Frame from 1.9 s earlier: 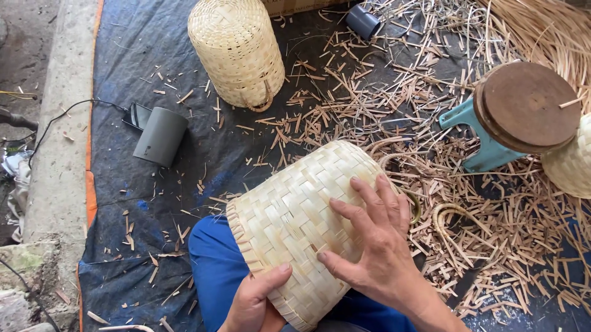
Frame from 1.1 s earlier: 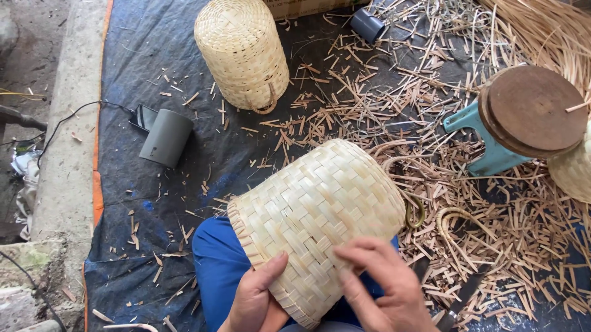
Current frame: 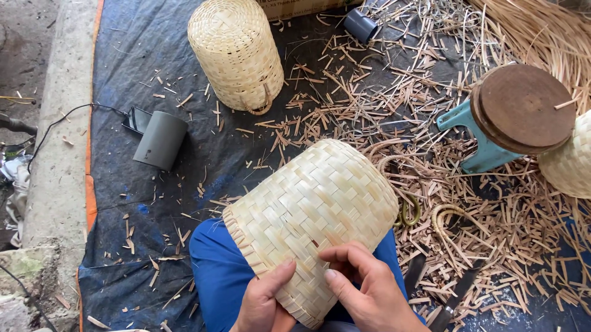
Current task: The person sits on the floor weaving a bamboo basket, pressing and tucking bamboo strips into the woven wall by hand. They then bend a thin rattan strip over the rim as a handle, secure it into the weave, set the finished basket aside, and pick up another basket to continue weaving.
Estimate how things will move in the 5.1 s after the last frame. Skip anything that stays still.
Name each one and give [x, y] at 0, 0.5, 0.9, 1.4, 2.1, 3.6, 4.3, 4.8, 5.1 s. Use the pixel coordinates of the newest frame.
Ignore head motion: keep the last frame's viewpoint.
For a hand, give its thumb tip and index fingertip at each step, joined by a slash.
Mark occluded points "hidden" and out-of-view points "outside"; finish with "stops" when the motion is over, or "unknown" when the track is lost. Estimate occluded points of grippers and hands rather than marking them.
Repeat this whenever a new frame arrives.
woven bamboo basket without a handle: [311, 228] [320, 229] [323, 230] [325, 230] [323, 229] [326, 228] [325, 228] [326, 233] [320, 233]
left hand: [287, 261]/[303, 236] [286, 264]/[305, 241] [283, 258]/[308, 234] [281, 255]/[309, 239] [277, 254]/[304, 238] [281, 252]/[316, 241] [281, 251]/[312, 237] [275, 240]/[305, 227] [293, 274]/[309, 237]
right hand: [328, 278]/[321, 259] [334, 278]/[328, 260] [330, 257]/[317, 213] [326, 259]/[315, 215] [329, 256]/[321, 217] [341, 297]/[334, 270] [336, 302]/[329, 268] [357, 256]/[388, 185] [338, 275]/[385, 183]

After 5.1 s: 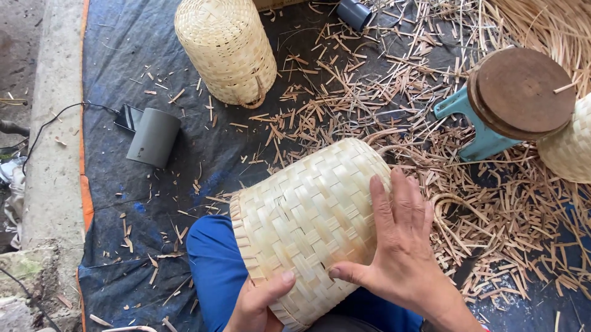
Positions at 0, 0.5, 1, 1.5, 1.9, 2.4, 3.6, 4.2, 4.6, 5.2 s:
woven bamboo basket without a handle: [314, 229] [312, 225] [314, 228] [322, 228] [323, 229] [334, 230] [334, 224] [333, 225] [328, 224] [333, 232]
left hand: [286, 273]/[304, 233] [292, 283]/[310, 246] [289, 273]/[308, 240] [250, 255]/[289, 232] [298, 282]/[310, 230] [271, 251]/[306, 224] [238, 242]/[286, 210] [291, 255]/[303, 222] [283, 247]/[297, 220] [289, 266]/[303, 238]
right hand: [334, 271]/[379, 176] [331, 270]/[369, 177] [335, 269]/[373, 181] [337, 284]/[376, 202] [339, 272]/[383, 192] [343, 281]/[389, 216] [398, 227]/[417, 179] [388, 230]/[414, 187] [320, 258]/[334, 202] [336, 279]/[353, 234]

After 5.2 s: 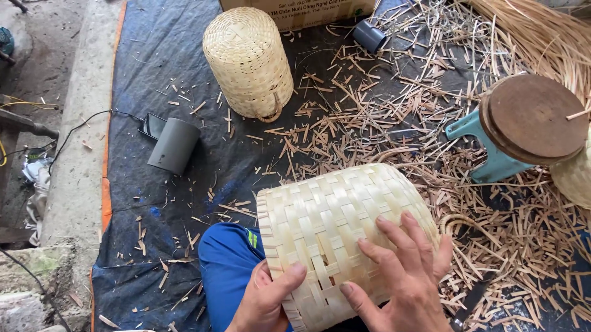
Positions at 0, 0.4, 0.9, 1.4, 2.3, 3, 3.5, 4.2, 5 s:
woven bamboo basket without a handle: [344, 242] [351, 242] [347, 238] [329, 226] [334, 225] [333, 223] [333, 223] [330, 234] [338, 232]
left hand: [301, 272]/[315, 247] [308, 274]/[321, 247] [307, 263]/[322, 238] [295, 243]/[308, 222] [292, 252]/[305, 230] [302, 265]/[317, 246] [298, 268]/[308, 247] [285, 259]/[306, 237] [328, 289]/[331, 256]
right hand: [346, 288]/[364, 245] [339, 277]/[345, 220] [336, 259]/[343, 213] [327, 288]/[327, 260] [321, 249]/[328, 214] [324, 253]/[325, 211] [318, 262]/[322, 206] [323, 286]/[326, 229] [358, 263]/[361, 233]

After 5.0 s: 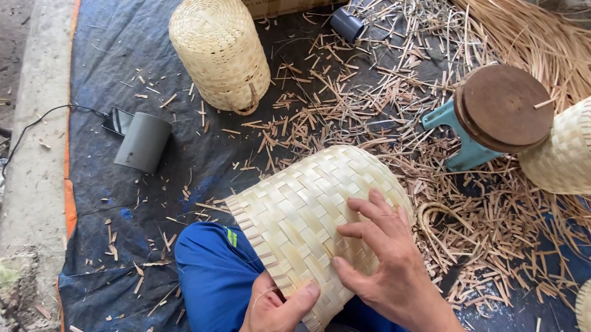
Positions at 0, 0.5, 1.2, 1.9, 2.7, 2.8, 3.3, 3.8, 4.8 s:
woven bamboo basket without a handle: [320, 231] [323, 230] [316, 224] [312, 223] [336, 231] [332, 228] [320, 228] stops
left hand: [311, 288]/[314, 254] [322, 291]/[320, 256] [329, 304]/[321, 261] [314, 290]/[307, 256] [292, 277]/[305, 238] [300, 288]/[308, 245] [307, 297]/[306, 248] [307, 298]/[309, 252] [303, 293]/[309, 244]
right hand: [340, 261]/[343, 231] [345, 261]/[349, 247] [349, 272]/[356, 260] [346, 271]/[343, 253] [342, 273]/[345, 247] [332, 275]/[337, 250] [329, 267]/[336, 251] [327, 268]/[333, 259] [336, 270]/[344, 251]

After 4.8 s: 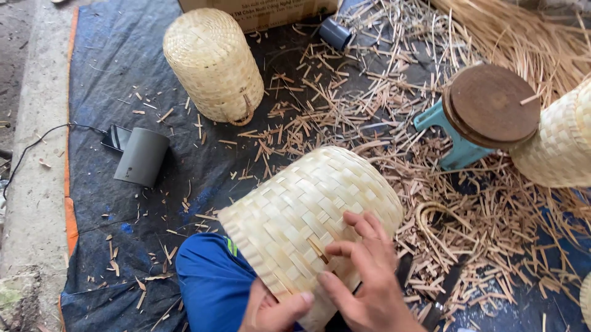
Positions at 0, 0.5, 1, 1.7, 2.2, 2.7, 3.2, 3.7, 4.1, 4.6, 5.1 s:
woven bamboo basket without a handle: [312, 232] [330, 260] [327, 261] [328, 260] [333, 257] [348, 243] [343, 245] [316, 228] stops
left hand: [298, 298]/[303, 249] [263, 265]/[236, 213] [280, 281]/[263, 246] [277, 280]/[262, 251] [279, 265]/[253, 216] [307, 265]/[260, 212] [285, 269]/[297, 233] [282, 261]/[291, 227] [285, 267]/[284, 231] [290, 268]/[294, 236] [298, 274]/[295, 237]
right hand: [329, 273]/[336, 254] [359, 265]/[360, 214] [348, 285]/[353, 227] [341, 288]/[348, 229] [368, 258]/[368, 207] [373, 209]/[374, 184] [373, 228]/[373, 193] [323, 282]/[318, 253] stops

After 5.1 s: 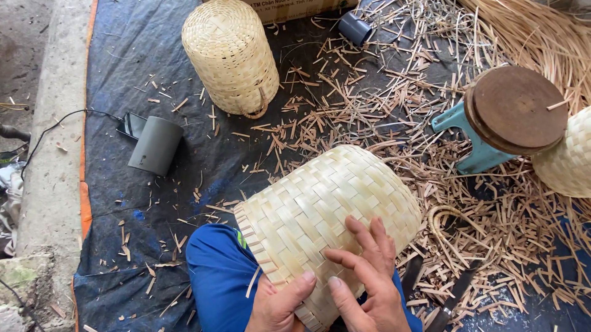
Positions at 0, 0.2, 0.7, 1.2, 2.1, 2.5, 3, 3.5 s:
woven bamboo basket without a handle: [326, 231] [326, 230] [342, 221] [337, 218] [332, 231] [327, 229] hidden hidden
left hand: [309, 276]/[306, 238] [307, 277]/[305, 238] [266, 231]/[292, 214] [249, 246]/[293, 214] [292, 278]/[302, 239] [281, 259]/[293, 229] unknown
right hand: [333, 282]/[330, 257] [331, 282]/[327, 257] [436, 203]/[427, 174] [466, 209]/[422, 195] [417, 234]/[413, 213] [378, 226]/[401, 180] [387, 227]/[392, 211] [405, 228]/[411, 226]

